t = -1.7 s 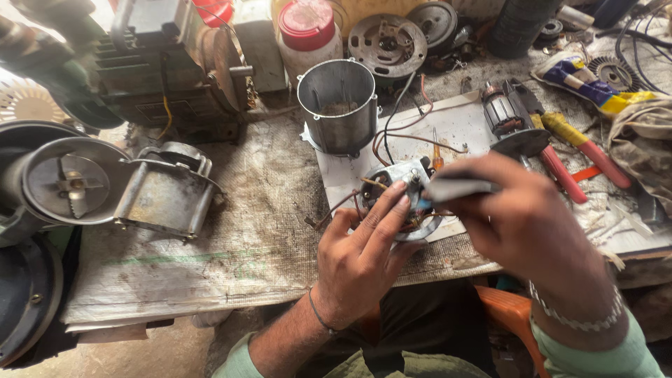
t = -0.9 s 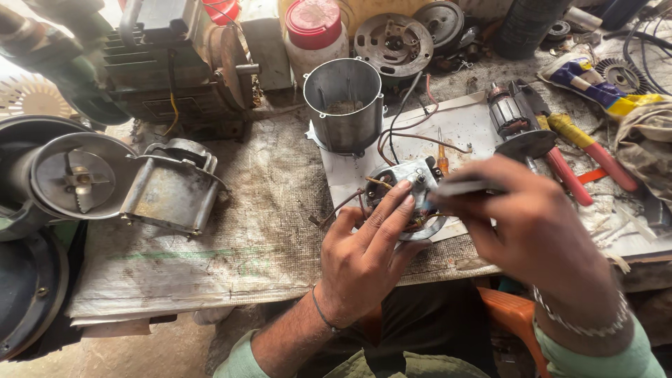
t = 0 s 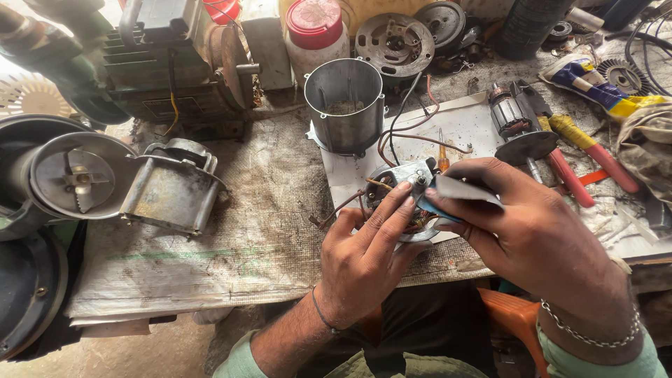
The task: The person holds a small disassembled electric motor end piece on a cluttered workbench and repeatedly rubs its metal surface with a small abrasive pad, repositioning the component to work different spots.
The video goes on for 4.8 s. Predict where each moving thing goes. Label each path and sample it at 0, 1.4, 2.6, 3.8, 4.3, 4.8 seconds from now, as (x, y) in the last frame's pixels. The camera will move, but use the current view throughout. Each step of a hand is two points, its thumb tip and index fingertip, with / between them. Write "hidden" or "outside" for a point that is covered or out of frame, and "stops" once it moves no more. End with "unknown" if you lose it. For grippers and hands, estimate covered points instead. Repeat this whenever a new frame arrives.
grey folded sandpaper piece: (460, 194) (459, 185) (461, 198) (466, 182) (463, 200) (462, 209)
right hand: (445, 225)/(429, 194) (439, 215)/(435, 189) (439, 224)/(434, 196) (443, 200)/(450, 168) (441, 222)/(443, 194) (436, 224)/(436, 201)

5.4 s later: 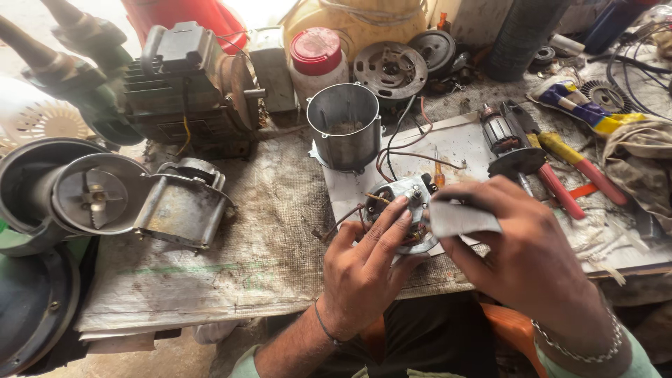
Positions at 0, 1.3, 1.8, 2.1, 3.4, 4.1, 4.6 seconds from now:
grey folded sandpaper piece: (460, 218) (460, 220) (457, 214) (456, 207) (456, 212) (458, 207) (458, 200)
right hand: (440, 236)/(439, 209) (436, 237)/(433, 206) (437, 230)/(438, 205) (438, 219)/(442, 193) (434, 229)/(443, 195) (432, 226)/(443, 201) (433, 224)/(441, 199)

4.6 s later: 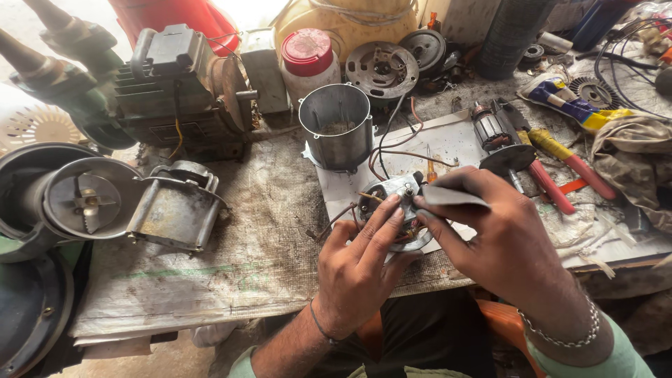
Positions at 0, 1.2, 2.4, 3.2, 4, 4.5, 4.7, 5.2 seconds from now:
grey folded sandpaper piece: (450, 197) (452, 196) (450, 200) (453, 212) (450, 207) (445, 204) (444, 209) (441, 213)
right hand: (426, 222)/(434, 197) (426, 218)/(436, 193) (425, 224)/(431, 199) (424, 227)/(431, 207) (424, 233)/(424, 211) (421, 226)/(422, 205) (423, 228)/(433, 202) (424, 227)/(430, 193)

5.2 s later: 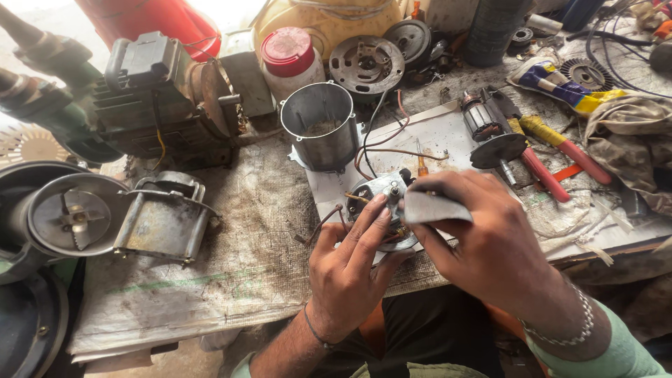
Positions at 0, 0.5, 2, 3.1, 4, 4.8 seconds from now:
grey folded sandpaper piece: (434, 208) (442, 199) (448, 204) (451, 204) (456, 198) (449, 209)
small motor with silver end bracket and wires: (384, 211) (387, 209) (389, 208) (393, 209) (398, 208) (392, 208)
left hand: (400, 253)/(385, 210) (406, 250)/(389, 208) (409, 251)/(391, 208) (412, 251)/(395, 208) (415, 247)/(403, 206) (409, 247)/(392, 208)
right hand: (418, 222)/(421, 188) (415, 224)/(421, 197) (426, 221)/(429, 190) (422, 223)/(415, 203) (429, 221)/(433, 196) (424, 224)/(430, 196)

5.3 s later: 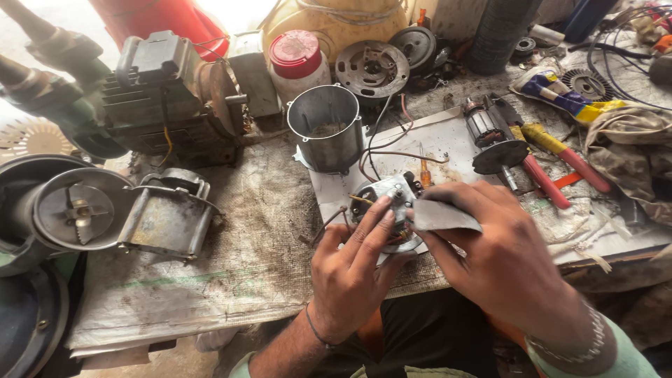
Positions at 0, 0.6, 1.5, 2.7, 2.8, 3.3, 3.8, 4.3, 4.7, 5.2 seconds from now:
grey folded sandpaper piece: (442, 216) (438, 208) (459, 212) (456, 215) (453, 208) (455, 209) (460, 212) (457, 212) (455, 205) (453, 207)
right hand: (421, 232)/(426, 205) (419, 232)/(419, 207) (428, 226)/(432, 206) (427, 229)/(432, 205) (428, 233)/(427, 207) (431, 231)/(434, 203) (431, 227)/(431, 204) (439, 231)/(441, 206) (433, 224)/(437, 202) (437, 224)/(438, 198)

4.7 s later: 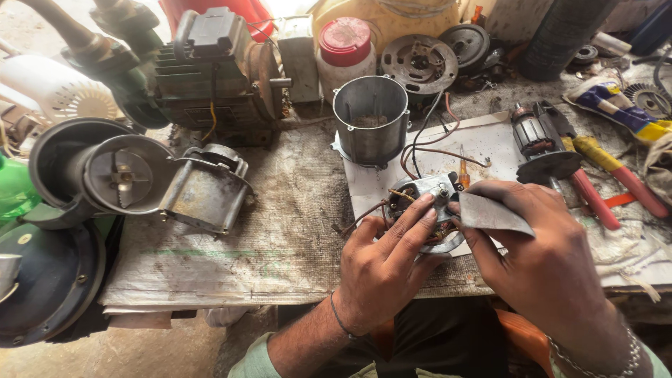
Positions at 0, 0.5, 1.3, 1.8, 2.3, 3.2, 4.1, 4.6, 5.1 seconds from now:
right hand: (465, 230)/(471, 208) (468, 230)/(474, 203) (467, 230)/(477, 200) (466, 231)/(475, 200) (457, 234)/(456, 206) (455, 234)/(463, 208) (452, 234)/(464, 212) (453, 234)/(459, 212) (456, 229)/(473, 206)

